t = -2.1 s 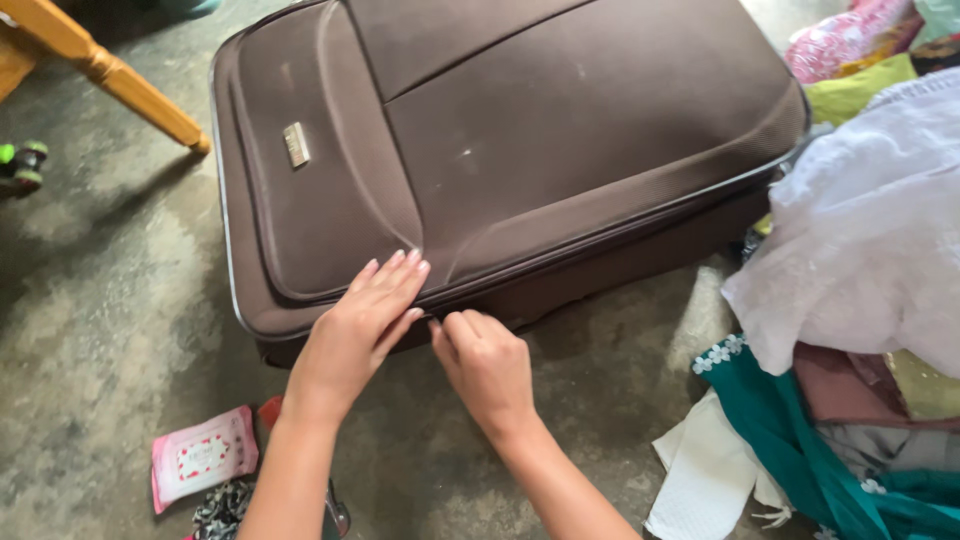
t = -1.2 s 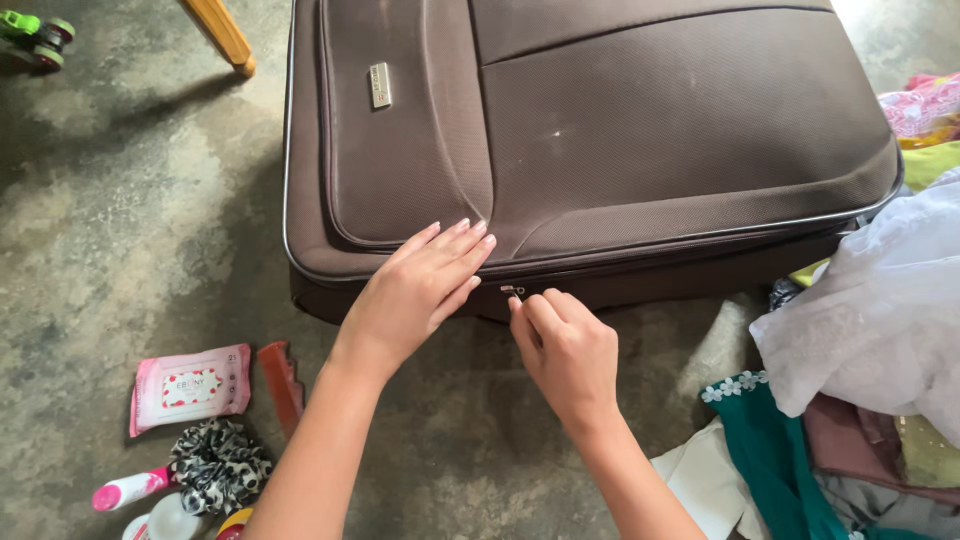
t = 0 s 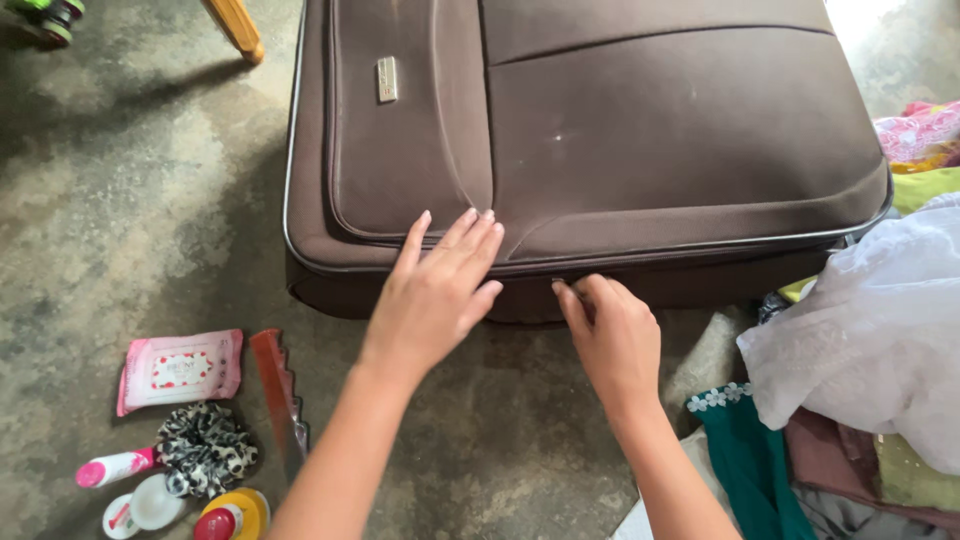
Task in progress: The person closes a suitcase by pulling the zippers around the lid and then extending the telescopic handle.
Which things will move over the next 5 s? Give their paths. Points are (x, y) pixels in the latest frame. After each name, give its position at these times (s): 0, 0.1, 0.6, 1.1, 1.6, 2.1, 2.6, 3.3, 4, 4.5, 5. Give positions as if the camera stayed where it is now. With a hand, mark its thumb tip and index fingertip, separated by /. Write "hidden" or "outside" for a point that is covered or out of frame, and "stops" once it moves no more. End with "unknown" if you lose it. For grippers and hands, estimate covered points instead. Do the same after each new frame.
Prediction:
brown wheeled suitcase: (578, 120) (576, 118) (580, 119) (585, 126) (585, 136) (587, 138) (587, 143) stops
left hand: (494, 290)/(496, 225) (515, 299)/(512, 223) (520, 284)/(525, 226) (519, 272)/(525, 231) (469, 266)/(487, 222) (541, 273)/(554, 221) (538, 277)/(552, 229) (552, 289)/(551, 229) (629, 286)/(654, 234) (642, 282)/(668, 236) (641, 284)/(671, 239)
right hand: (558, 287)/(580, 302) (556, 289)/(577, 305) (605, 285)/(624, 310) (616, 288)/(636, 308) (559, 299)/(583, 323) (566, 300)/(589, 324) (569, 299)/(590, 326) (601, 304)/(624, 334) (663, 309)/(682, 330) (661, 306)/(670, 314) (690, 311)/(699, 324)

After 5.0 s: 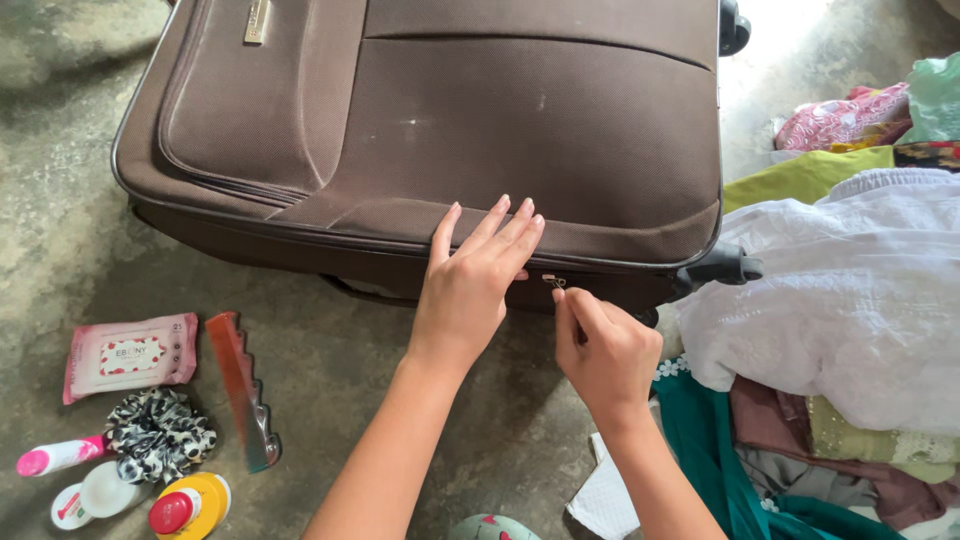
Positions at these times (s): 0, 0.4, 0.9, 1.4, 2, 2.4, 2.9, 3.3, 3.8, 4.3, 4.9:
brown wheeled suitcase: (444, 117) (443, 117) (436, 117) (441, 122) (436, 122) (436, 118) (431, 117) (393, 130) (384, 133) (377, 143) (369, 196)
left hand: (514, 265)/(539, 217) (517, 267)/(537, 218) (531, 281)/(534, 213) (529, 276)/(537, 219) (525, 274)/(535, 220) (554, 275)/(553, 211) (574, 271)/(588, 215) (466, 284)/(504, 242) (396, 330)/(431, 266) (469, 353)/(488, 280) (462, 351)/(478, 275)
right hand: (559, 292)/(567, 306) (572, 292)/(581, 310) (555, 284)/(575, 314) (608, 292)/(632, 317) (630, 293)/(647, 308) (635, 290)/(650, 284) (642, 303)/(661, 311) (572, 339)/(593, 348) (486, 367)/(509, 383) (484, 384)/(504, 387) (467, 383)/(486, 386)

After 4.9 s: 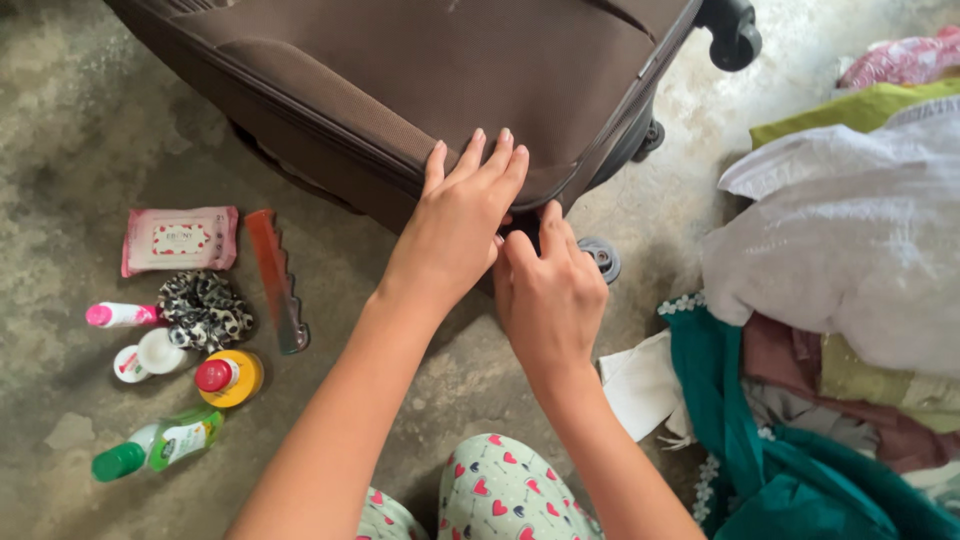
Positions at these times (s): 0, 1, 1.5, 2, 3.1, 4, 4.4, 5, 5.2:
brown wheeled suitcase: (427, 52) (425, 114) (436, 108) (432, 104) (437, 101) stops
left hand: (496, 226)/(520, 147) (492, 203)/(513, 159) (481, 210)/(515, 161) (479, 212)/(508, 160) (504, 218)/(512, 169) (570, 190)/(537, 116) (567, 190)/(540, 115) stops
right hand: (501, 246)/(518, 250) (496, 236)/(515, 240) (519, 229)/(535, 245) (522, 223)/(536, 231) (559, 203)/(565, 209) (564, 211)/(557, 211) (581, 204)/(579, 198) (573, 184)/(577, 190) (578, 180)/(579, 182)

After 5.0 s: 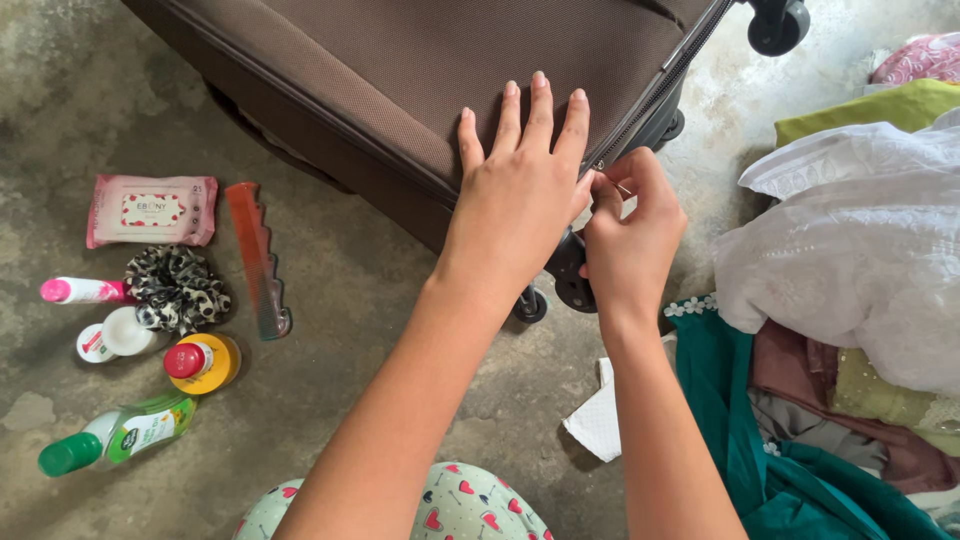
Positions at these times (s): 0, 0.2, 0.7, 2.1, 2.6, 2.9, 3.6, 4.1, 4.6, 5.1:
brown wheeled suitcase: (435, 51) (439, 53) (431, 31) (431, 0) outside outside outside outside outside outside
left hand: (591, 180)/(577, 91) (592, 177)/(576, 89) (614, 112)/(631, 26) (622, 128)/(652, 26) (631, 101)/outside (638, 98)/(658, 12) (635, 91)/(661, 21) (636, 86)/(659, 23) (637, 83)/(676, 9) (707, 2)/outside
right hand: (599, 176)/(604, 184) (606, 172)/(607, 174) (626, 170)/(622, 156) (663, 84)/(669, 78) (652, 106)/(656, 87) (661, 118)/(659, 104) (670, 89)/(677, 89) (696, 64)/(708, 63) (716, 24)/(734, 14) (714, 39)/(737, 31)

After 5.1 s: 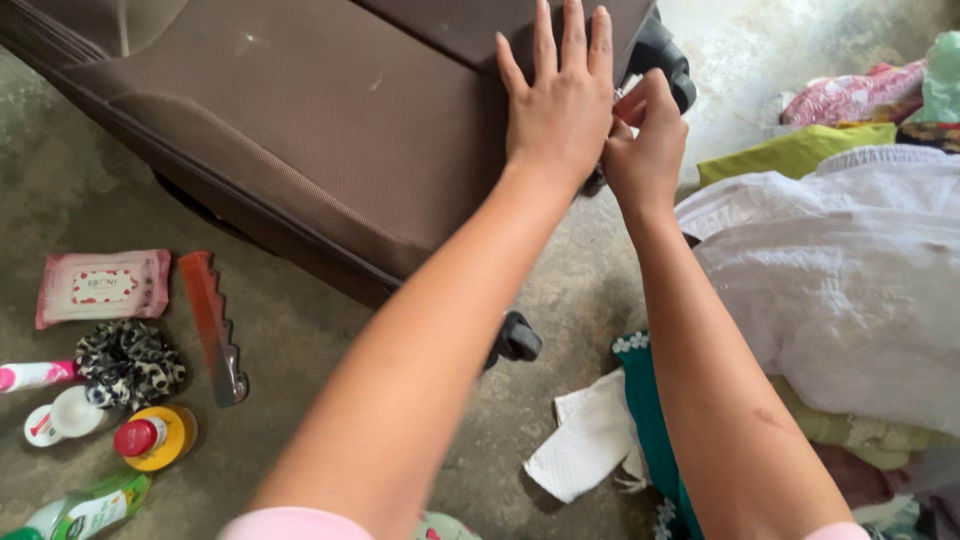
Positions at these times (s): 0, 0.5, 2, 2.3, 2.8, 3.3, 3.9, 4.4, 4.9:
brown wheeled suitcase: (333, 83) (330, 80) (322, 115) (325, 106) (325, 115) (317, 104) stops
left hand: (595, 92)/(596, 12) (590, 100)/(588, 35) (586, 189)/(596, 115) (581, 184)/(595, 117) (573, 187)/(587, 126) stops
right hand: (611, 117)/(628, 112) (626, 93)/(640, 88) (605, 202)/(614, 200) (614, 192)/(618, 186) (623, 181)/(624, 176) (624, 177)/(631, 171) (638, 169)/(655, 166) (646, 157)/(652, 156) (635, 156)/(653, 162)

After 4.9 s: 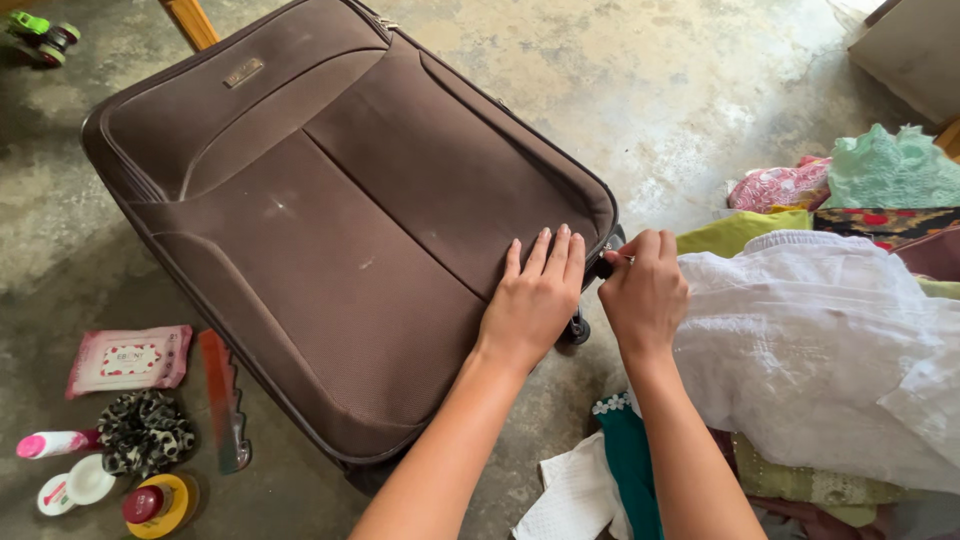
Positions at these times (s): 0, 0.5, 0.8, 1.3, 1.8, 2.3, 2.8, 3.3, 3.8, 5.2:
brown wheeled suitcase: (353, 220) (351, 219) (350, 213) (352, 219) (391, 156) (387, 187) (388, 199) (392, 201) (395, 193) (390, 187)
left hand: (562, 279)/(573, 235) (564, 273)/(572, 232) (577, 280)/(564, 217) (557, 275)/(567, 210) (507, 283)/(552, 226) (554, 325)/(548, 266) (567, 304)/(544, 257) (570, 297)/(542, 263) (577, 297)/(535, 246) (580, 281)/(537, 254)
right hand: (617, 251)/(632, 256) (618, 246)/(634, 251) (623, 232)/(637, 243) (625, 229)/(636, 240) (598, 261)/(605, 271) (561, 327)/(579, 325) (576, 313)/(589, 312) (591, 303)/(603, 310) (595, 309)/(592, 280) (596, 290)/(591, 279)

